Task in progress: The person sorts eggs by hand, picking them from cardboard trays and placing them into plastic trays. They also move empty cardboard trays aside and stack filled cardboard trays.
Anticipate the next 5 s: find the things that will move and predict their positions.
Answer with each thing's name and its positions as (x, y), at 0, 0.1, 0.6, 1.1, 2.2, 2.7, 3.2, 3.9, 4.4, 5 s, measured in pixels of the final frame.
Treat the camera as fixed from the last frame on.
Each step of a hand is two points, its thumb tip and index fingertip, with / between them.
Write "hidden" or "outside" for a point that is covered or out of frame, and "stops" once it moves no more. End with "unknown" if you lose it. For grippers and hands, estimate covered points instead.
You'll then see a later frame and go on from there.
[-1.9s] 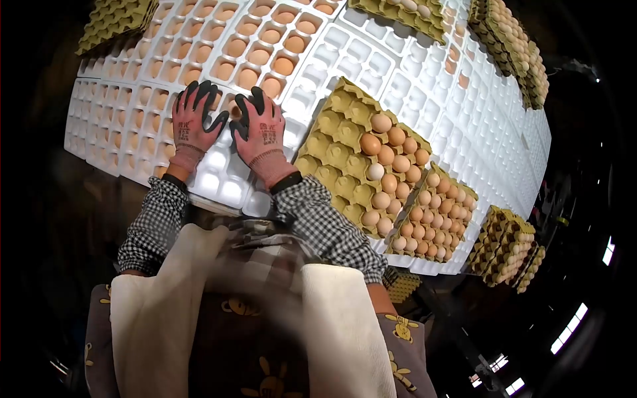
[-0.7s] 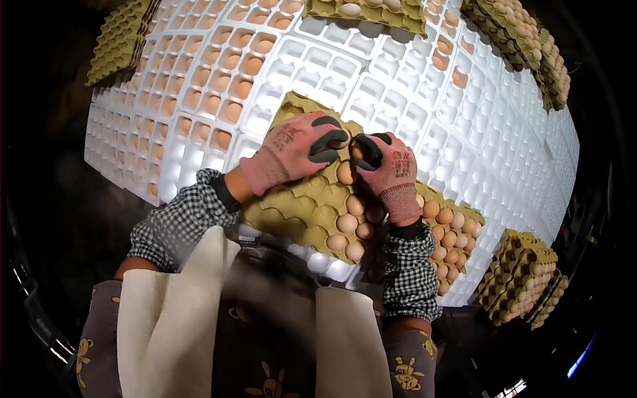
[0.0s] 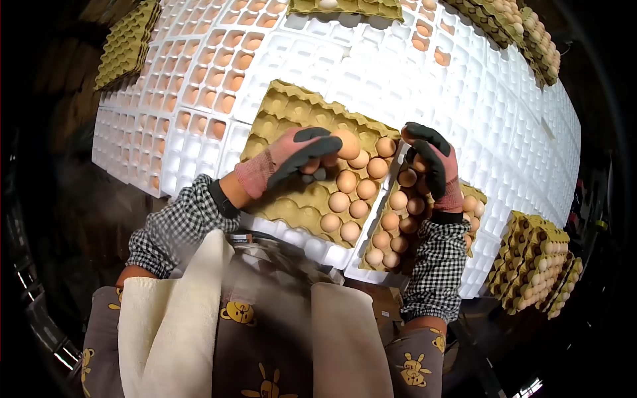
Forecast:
large light brown egg: (345, 144) (338, 157) (195, 146) (182, 146) stops
orange-brown egg: (311, 165) (308, 187) (230, 195) (189, 200) hidden hidden hidden hidden hidden hidden
brown egg: (386, 146) (386, 147) (390, 152) (190, 202) hidden hidden hidden hidden hidden hidden
left hand: (334, 157)/(338, 143) (324, 196)/(336, 159) (187, 162)/(179, 143) (186, 191)/(192, 181) (183, 234)/(173, 227) (169, 219)/(174, 219) (179, 193)/(177, 194) (156, 203)/(159, 204) (193, 284)/(195, 282) (196, 374)/(204, 376)
right hand: (411, 145)/(410, 127) (394, 157)/(397, 135) (397, 162)/(403, 150) (198, 201)/(188, 183) (211, 178)/(217, 154) (106, 182)/(99, 171) (120, 161)/(116, 151) (118, 180)/(115, 171) (119, 237)/(115, 228) (121, 253)/(119, 239)

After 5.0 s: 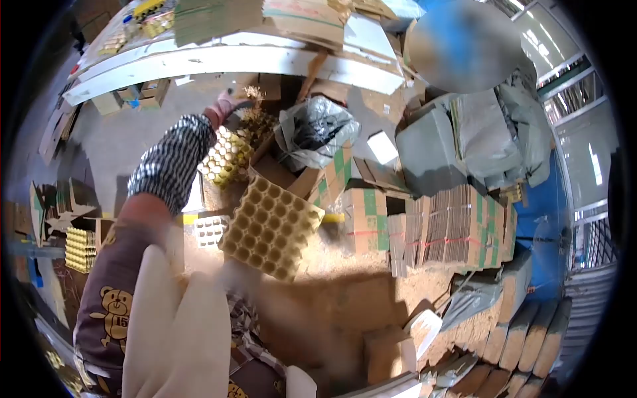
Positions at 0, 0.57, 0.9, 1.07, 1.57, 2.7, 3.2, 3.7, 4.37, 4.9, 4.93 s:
left hand: (250, 103)/(240, 96) (233, 227)/(237, 215) (285, 293)/(294, 286) outside outside outside outside outside outside outside outside
right hand: (361, 374)/(367, 373) outside outside outside outside outside outside outside outside outside outside

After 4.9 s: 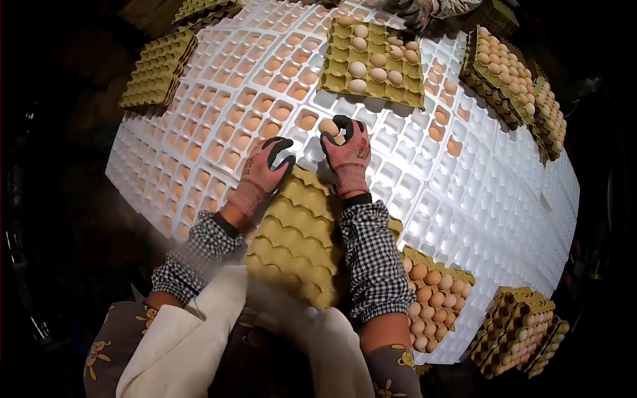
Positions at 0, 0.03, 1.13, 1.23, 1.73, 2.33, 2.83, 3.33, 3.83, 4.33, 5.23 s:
yellow-green cardboard egg tray: (304, 237) (302, 235) (163, 65) (163, 64) (152, 67) stops
yellow-green cardboard egg tray: (428, 298) (428, 298) (428, 298) (428, 298) (415, 301) stops
pale egg: hidden hidden hidden hidden (365, 324) (361, 321) (358, 314) (376, 281) hidden hidden hidden
light brown egg: hidden hidden hidden hidden (380, 329) (412, 339) (413, 307) hidden hidden hidden hidden
left hand: (288, 160)/(288, 141) (281, 173)/(280, 153) (160, 99)/(160, 103) (153, 97)/(154, 101) (270, 241)/(281, 229) (359, 328)/(364, 306) (365, 333)/(367, 314) (372, 312)/(384, 292) (374, 308)/(377, 289) (342, 240)/(346, 217) (381, 302)/(394, 284)
right hand: (324, 136)/(338, 121) (324, 134)/(338, 119) (332, 292)/(338, 280) (320, 291)/(328, 279) (432, 338)/(443, 332) (409, 347)/(410, 339) (384, 327)/(394, 313) (413, 326)/(414, 313) (393, 317)/(408, 301) (372, 258)/(381, 240) (409, 301)/(421, 287)

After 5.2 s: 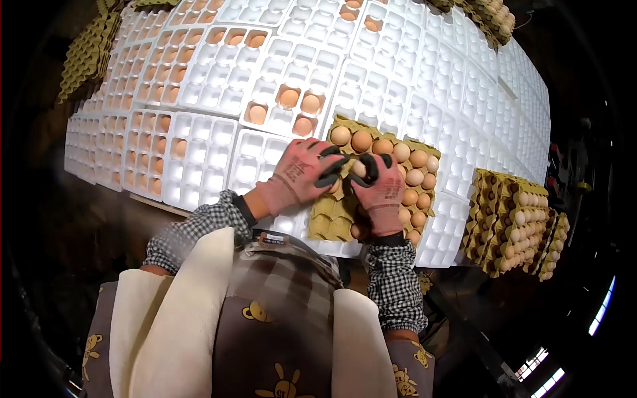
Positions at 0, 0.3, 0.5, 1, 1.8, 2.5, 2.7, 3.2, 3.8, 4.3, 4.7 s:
cream egg: (432, 163) (432, 163) (432, 163) (432, 163) (432, 163) (432, 163) (432, 163) (432, 163) (447, 158) (470, 163) (428, 112)
left hand: (323, 180)/(332, 154) (328, 202)/(339, 176) (335, 180)/(339, 158) (335, 146)/(339, 129) (274, 75)/(274, 53) (327, 112)/(336, 91) (396, 189)/(406, 166) (409, 160)/(412, 141) (419, 162)/(421, 145) (414, 166)/(409, 148) (338, 71)/(330, 45)
right hand: (361, 178)/(369, 157) (367, 158)/(373, 139) (382, 148)/(386, 129) (389, 154)/(394, 135) (297, 89)/(307, 67) (414, 179)/(430, 170) (413, 187)/(426, 171) (427, 184)/(441, 178) (450, 170)/(450, 154) (475, 172)/(455, 152) (441, 124)/(426, 103)

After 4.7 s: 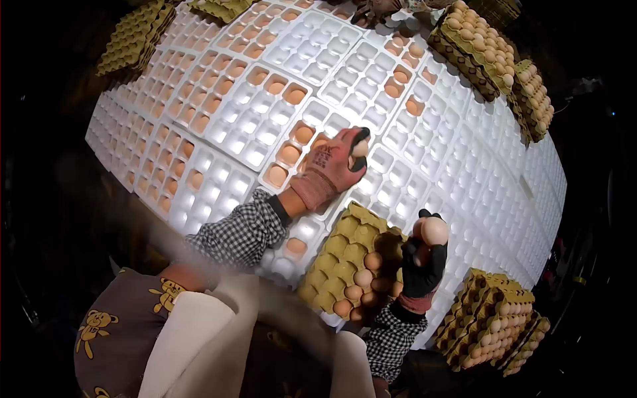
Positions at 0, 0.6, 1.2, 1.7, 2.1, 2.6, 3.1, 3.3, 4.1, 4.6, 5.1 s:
left hand: (363, 164)/(364, 133) (330, 126)/(336, 103) (318, 119)/(330, 102) (363, 268)/(387, 253) (361, 283)/(369, 262) (347, 303)/(350, 291) (271, 229)/(273, 205) (256, 236)/(259, 215) (339, 315)/(356, 300) (378, 323)/(390, 308) (346, 324)/(353, 305)
right hand: (442, 247)/(436, 220) (372, 115)/(381, 101) (372, 204)/(394, 183) (426, 287)/(429, 276) (389, 296)/(397, 282) (365, 309)/(377, 292) (308, 270)/(324, 252) (277, 247)/(283, 231) (375, 335)/(386, 322) (405, 331)/(408, 320) (402, 335)/(405, 324)

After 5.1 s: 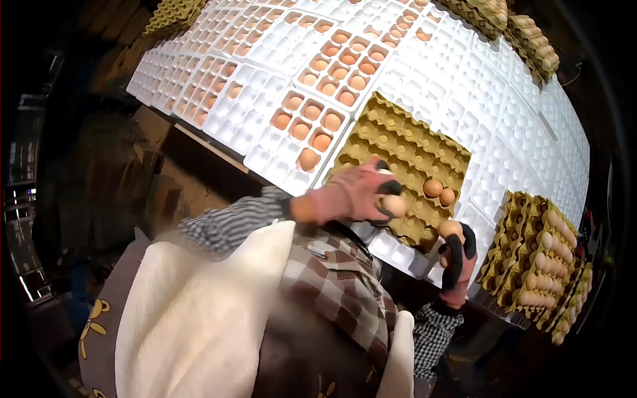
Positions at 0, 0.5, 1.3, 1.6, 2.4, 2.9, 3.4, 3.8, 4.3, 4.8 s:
yellow-green cardboard egg tray: (400, 167) (400, 167) (400, 167) (400, 167) (400, 167) (399, 167) (367, 113) (148, 20) (182, 9) hidden
brown egg: (433, 188) (433, 188) (433, 188) (431, 186) (214, 124) (222, 128) (222, 128) hidden hidden hidden
brown egg: (447, 197) (447, 197) (448, 195) (469, 205) (229, 135) hidden hidden hidden hidden hidden
left hand: (380, 209)/(386, 182) (257, 175)/(264, 151) (247, 143)/(250, 119) (410, 194)/(422, 170) (216, 135)/(210, 121) (257, 153)/(263, 127) (283, 113)/(289, 108) (135, 63)/(141, 57) (165, 36)/(168, 35) (212, 41)/(218, 37)
right hand: (446, 236)/(448, 228) (275, 187)/(286, 163) (425, 194)/(448, 181) (471, 202)/(473, 195) (230, 148)/(229, 121) (393, 185)/(423, 177) (440, 188)/(458, 172) (330, 135)/(343, 127) (292, 128)/(316, 124) (381, 189)/(402, 188)

